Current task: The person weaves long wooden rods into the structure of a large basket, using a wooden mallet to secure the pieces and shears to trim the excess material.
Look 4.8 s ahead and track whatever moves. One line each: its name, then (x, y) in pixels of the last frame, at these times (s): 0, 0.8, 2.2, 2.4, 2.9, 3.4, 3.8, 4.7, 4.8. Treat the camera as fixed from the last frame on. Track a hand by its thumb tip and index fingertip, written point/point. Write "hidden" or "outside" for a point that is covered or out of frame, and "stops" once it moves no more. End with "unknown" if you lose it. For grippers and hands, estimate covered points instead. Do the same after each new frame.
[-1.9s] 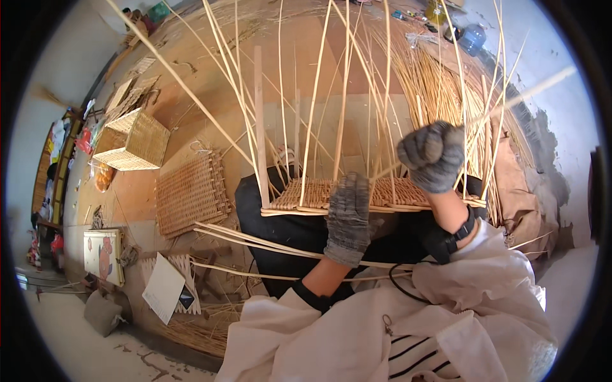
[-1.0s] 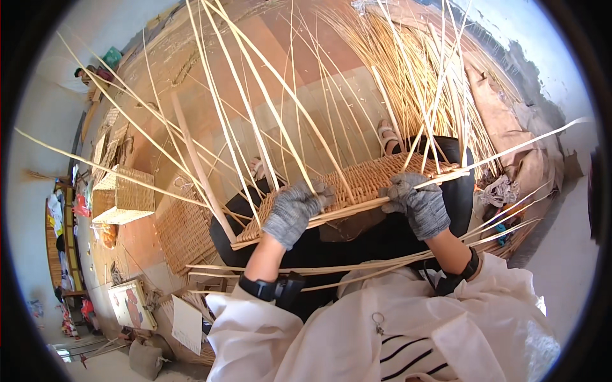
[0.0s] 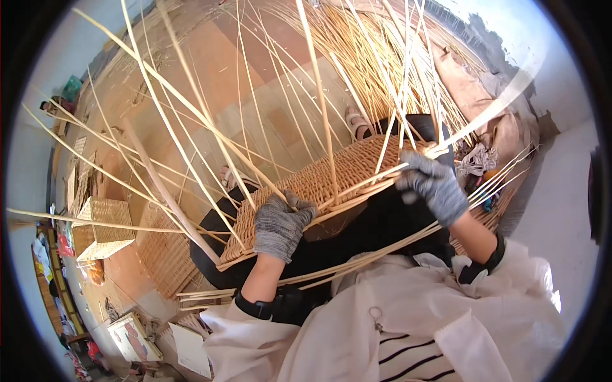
large unfinished wicker basket: (325, 186) (314, 194) (314, 191) (314, 191) (304, 192) (315, 184) (301, 193) (325, 171) (326, 172)
long thin willow rod: (445, 146) (413, 147) (413, 147) (413, 147) (413, 147) (413, 147) (413, 147) (318, 102) (372, 140)
long thin willow rod: hidden hidden (437, 210) (444, 214) (422, 195) (435, 165) (420, 167) (482, 148) (482, 148)
left hand: (313, 208)/(298, 204) (281, 160)/(254, 152) (268, 291)/(263, 281) (338, 222)/(348, 227) (332, 176)/(314, 162) (356, 204)/(335, 185) (359, 192)/(342, 179) (315, 190)/(297, 175) (324, 186)/(307, 173)
right hand: (408, 174)/(400, 170) (332, 201)/(335, 183) (448, 205)/(437, 212) (449, 214)/(437, 210) (409, 197)/(403, 200) (414, 178)/(407, 180) (406, 175)/(403, 177) (376, 155)/(353, 124) (389, 150)/(382, 128)

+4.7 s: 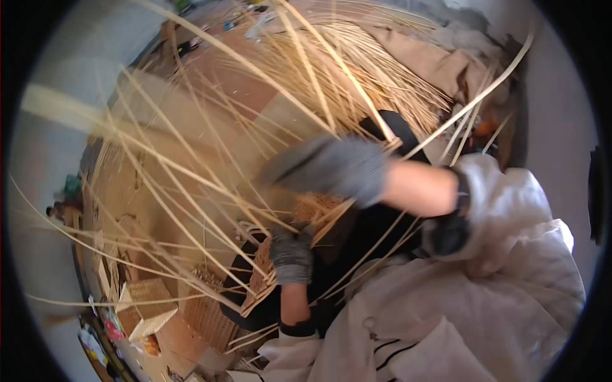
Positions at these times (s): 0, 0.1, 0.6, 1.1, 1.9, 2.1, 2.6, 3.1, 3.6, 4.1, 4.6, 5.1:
large unfinished wicker basket: (308, 208) (307, 210) (306, 220) (301, 228) (310, 217) (310, 217) (306, 218) (303, 225) (307, 222) (308, 227) (306, 224) (297, 230)
long thin willow rod: (258, 172) (327, 171) (422, 103) (422, 103) (422, 103) (422, 103) (422, 103) (422, 103) (422, 103) (416, 81) (315, 120) (278, 164)
long thin willow rod: hidden hidden hidden hidden (449, 210) (465, 175) (431, 211) (416, 213) (406, 172) (417, 149) (405, 170) hidden
left hand: (303, 229)/(285, 222) (308, 224)/(291, 218) (277, 205)/(266, 195) (338, 303)/(331, 290) (307, 300)/(310, 299) (307, 322)/(305, 316) (268, 250)/(263, 243) (266, 256)/(266, 249) (293, 273)/(274, 255) (338, 223)/(320, 215) (335, 218)/(322, 220) (334, 223)/(317, 227)
right hand: (313, 200)/(283, 187) (336, 180)/(324, 163) (340, 227)/(330, 210) (337, 220)/(323, 204) (425, 241)/(406, 243) (460, 189)/(444, 193) (473, 193)/(459, 193) (486, 192)/(476, 189) (417, 152)/(411, 151) (383, 130)/(375, 132) (321, 141)/(298, 133) (313, 188)/(286, 150)

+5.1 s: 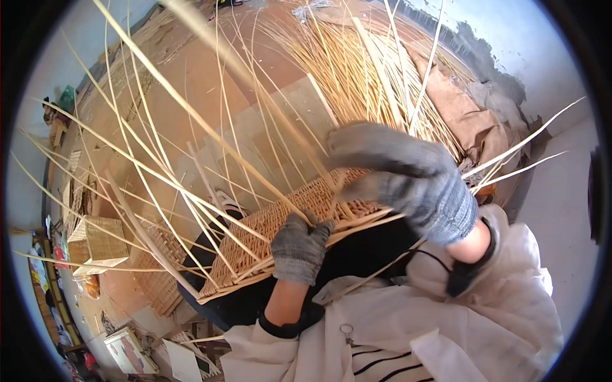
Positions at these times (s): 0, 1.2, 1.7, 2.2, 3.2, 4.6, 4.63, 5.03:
large unfinished wicker basket: (287, 220) (302, 217) (305, 221) (295, 223) (300, 221) (296, 216) (301, 215) (305, 214)
left hand: (329, 228)/(310, 225) (342, 183)/(329, 191) (355, 220)/(343, 211) (355, 210)/(337, 204) (361, 191)/(348, 181) (352, 174)/(340, 183) (355, 174)/(344, 184) (358, 178)/(345, 179)
right hand: (346, 198)/(334, 145) (408, 206)/(392, 222) (370, 118)/(356, 64) (371, 147)/(359, 146) (373, 214)/(364, 175) (449, 170)/(439, 165) (461, 182)/(451, 180) (424, 190)/(405, 201)

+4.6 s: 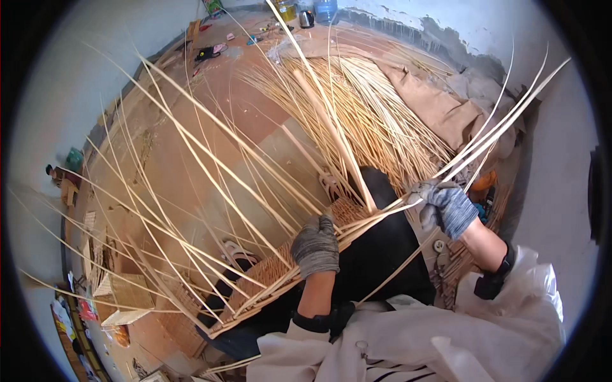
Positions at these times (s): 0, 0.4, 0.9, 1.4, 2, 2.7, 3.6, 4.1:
large unfinished wicker basket: (287, 256) (289, 255) (290, 255) (290, 259) (289, 256) (291, 258) (289, 262) (317, 273)
left hand: (323, 211)/(320, 221) (326, 215)/(319, 217) (343, 228)/(328, 224) (357, 229)/(321, 218) (387, 221)/(363, 214) (347, 224)/(316, 199) (382, 187)/(368, 191) (455, 291)/(433, 280)
right hand: (425, 192)/(416, 193) (391, 210)/(379, 224) (340, 164)/(318, 146) (353, 196)/(356, 185) (362, 205)/(368, 197) (384, 220)/(384, 205) (386, 217)/(397, 200) (399, 212)/(397, 184)

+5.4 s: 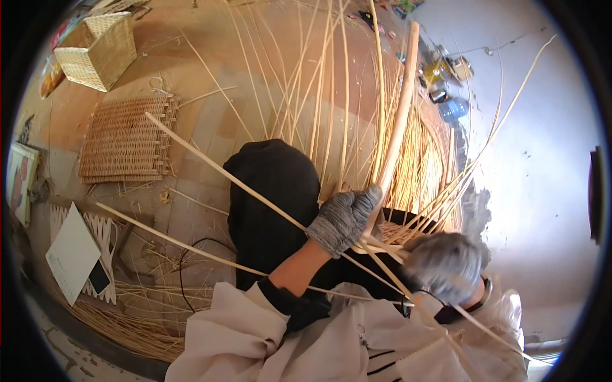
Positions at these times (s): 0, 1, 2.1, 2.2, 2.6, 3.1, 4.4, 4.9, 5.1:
large unfinished wicker basket: (382, 229) (362, 221) (376, 217) (367, 217) (377, 218) (371, 218) (362, 212) stops
left hand: (378, 191)/(371, 214) (336, 258)/(320, 237) (355, 212)/(339, 210) (354, 206)/(338, 207) (350, 214)/(333, 211) (308, 274)/(324, 225) (327, 244)/(314, 227) (325, 245)/(318, 227) (336, 241)/(325, 224)
right hand: (413, 285)/(407, 275) (421, 227)/(413, 220) (367, 252)/(370, 217) (370, 244)/(367, 212) (363, 253)/(361, 226) (354, 266)/(356, 240) (407, 193)/(401, 193) (408, 159)/(414, 152) (401, 184)/(404, 180)

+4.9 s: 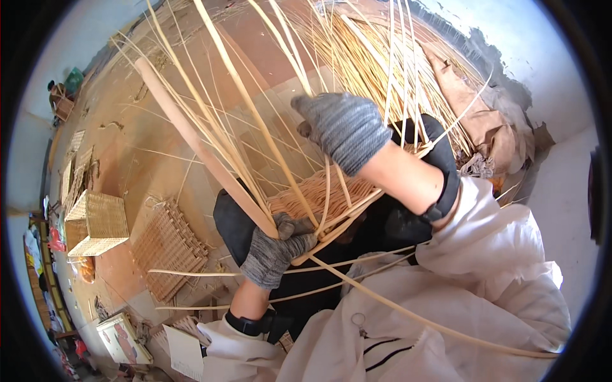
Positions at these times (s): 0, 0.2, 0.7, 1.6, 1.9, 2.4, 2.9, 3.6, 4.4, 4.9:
large unfinished wicker basket: (320, 196) (316, 197) (324, 195) (328, 191) (334, 189) (331, 191) (318, 200) (318, 195) (338, 198) (337, 198)
left hand: (313, 244)/(291, 238) (314, 238)/(291, 234) (311, 239)/(286, 237) (311, 229)/(290, 238) (307, 240)/(298, 232) (306, 237)/(281, 235) (301, 234)/(278, 233) (306, 234)/(281, 235) (298, 258)/(281, 251) (255, 239)/(267, 224)
right hand: (309, 120)/(310, 106) (333, 140)/(332, 133) (369, 156)/(373, 160) (378, 161)/(382, 169) (371, 187)/(369, 194) (364, 197)/(357, 193) (325, 166)/(327, 165) (342, 201)/(339, 198) (356, 243)/(354, 220) (336, 272)/(345, 208)

